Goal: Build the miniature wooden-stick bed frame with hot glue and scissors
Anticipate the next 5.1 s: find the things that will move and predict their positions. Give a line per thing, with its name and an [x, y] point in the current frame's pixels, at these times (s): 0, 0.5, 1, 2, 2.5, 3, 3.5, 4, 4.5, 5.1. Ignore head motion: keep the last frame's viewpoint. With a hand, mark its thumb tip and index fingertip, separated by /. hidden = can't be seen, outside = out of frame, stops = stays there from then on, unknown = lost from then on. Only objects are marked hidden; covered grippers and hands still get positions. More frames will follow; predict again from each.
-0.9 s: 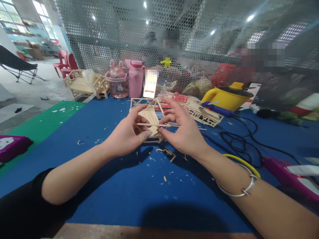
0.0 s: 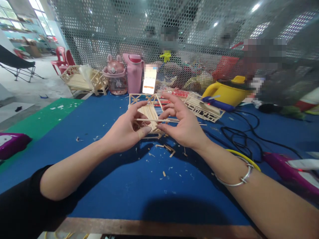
left hand: [151, 128]/[149, 103] [151, 128]/[149, 105] [141, 115]/[138, 103] [126, 110]/[125, 109] [126, 110]/[124, 108] [138, 108]/[135, 96] [152, 108]/[148, 93] [157, 119]/[153, 102] [154, 109]/[151, 100] [154, 113]/[155, 106]
right hand: [157, 123]/[161, 93] [158, 124]/[161, 94] [179, 117]/[182, 85] [168, 148]/[166, 144] [178, 135]/[176, 144] [178, 131]/[177, 121] [159, 132]/[165, 109] [157, 133]/[164, 110] [158, 126]/[167, 107] [159, 128]/[164, 105]

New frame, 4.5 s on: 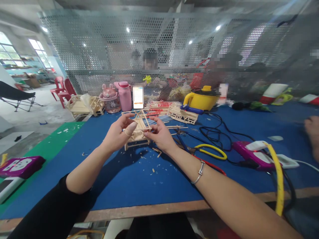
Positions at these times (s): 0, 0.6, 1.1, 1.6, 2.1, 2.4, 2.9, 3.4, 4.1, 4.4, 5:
short wooden stick piece: hidden hidden hidden hidden hidden hidden hidden [158, 153] [158, 153] [158, 153] [153, 131]
left hand: [136, 123]/[136, 116] [137, 125]/[139, 120] [138, 128]/[140, 118] [137, 128]/[138, 117] [138, 126]/[137, 117] [139, 127]/[137, 118] [125, 117]/[125, 114] [116, 121]/[118, 120] unknown
right hand: [142, 134]/[148, 119] [143, 134]/[146, 118] [143, 135]/[145, 117] [143, 135]/[146, 117] [143, 136]/[146, 119] [145, 137]/[147, 120] [163, 121]/[164, 120] [169, 151]/[165, 152] [161, 154]/[159, 156] [159, 138]/[156, 140] [152, 124]/[151, 127]

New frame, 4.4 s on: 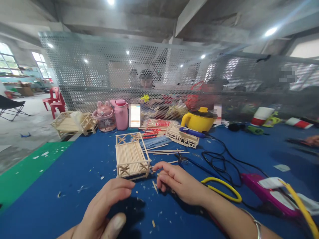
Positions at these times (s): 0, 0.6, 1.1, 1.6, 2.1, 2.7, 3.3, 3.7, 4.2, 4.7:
short wooden stick piece: [156, 187] [151, 161] [150, 154] [147, 155] hidden hidden hidden hidden hidden hidden
left hand: [120, 208]/[130, 191] [136, 172]/[138, 142] [142, 172]/[149, 140] [144, 166]/[149, 141] [144, 160]/[149, 138] [142, 163]/[150, 140] [143, 165]/[151, 141] [141, 166]/[150, 141] [120, 156]/[130, 131] [119, 174]/[120, 154]
right hand: [160, 174]/[156, 176] [152, 158]/[150, 161] [152, 152]/[150, 153] [148, 158]/[147, 160] [148, 157]/[146, 157] [149, 155]/[148, 151] [158, 165]/[149, 153] [149, 163]/[143, 161] [149, 162]/[145, 162] [146, 163]/[143, 162]

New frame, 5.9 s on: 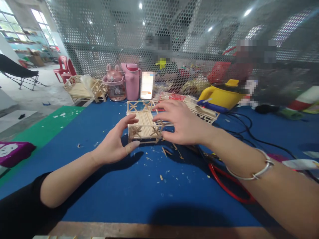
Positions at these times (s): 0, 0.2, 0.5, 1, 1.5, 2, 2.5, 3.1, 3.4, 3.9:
right hand: [163, 131]/[154, 123] [161, 130]/[156, 126] [161, 128]/[158, 128] [160, 128]/[157, 129] [160, 129]/[156, 126] [160, 128]/[158, 128] [160, 128]/[157, 127] [162, 127]/[160, 128] stops

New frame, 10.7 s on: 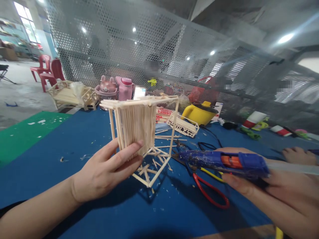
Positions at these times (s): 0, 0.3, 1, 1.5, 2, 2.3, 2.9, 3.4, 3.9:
miniature wooden-stick bed frame: [139, 134] [137, 132] [134, 131] [135, 134] [135, 133] [138, 133] [139, 133] [139, 134] [154, 142]
blue hot glue gun: [225, 162] [231, 160] [203, 142] [193, 147] [224, 114] [199, 114] [189, 118] [188, 118] [210, 117]
left hand: [124, 162]/[140, 161] [123, 161]/[139, 158] [129, 139]/[133, 130] [130, 141]/[135, 133] [131, 146]/[136, 139] [133, 150]/[136, 145] [132, 152]/[137, 150] [132, 149]/[139, 142] [137, 136]/[145, 129]
right hand: [224, 170]/[214, 163] [229, 169]/[213, 162] [188, 151]/[186, 138] [185, 154]/[182, 141] [217, 124]/[216, 123] [200, 118]/[198, 116] [191, 118]/[187, 116] [191, 118]/[187, 118] [175, 132]/[164, 126]

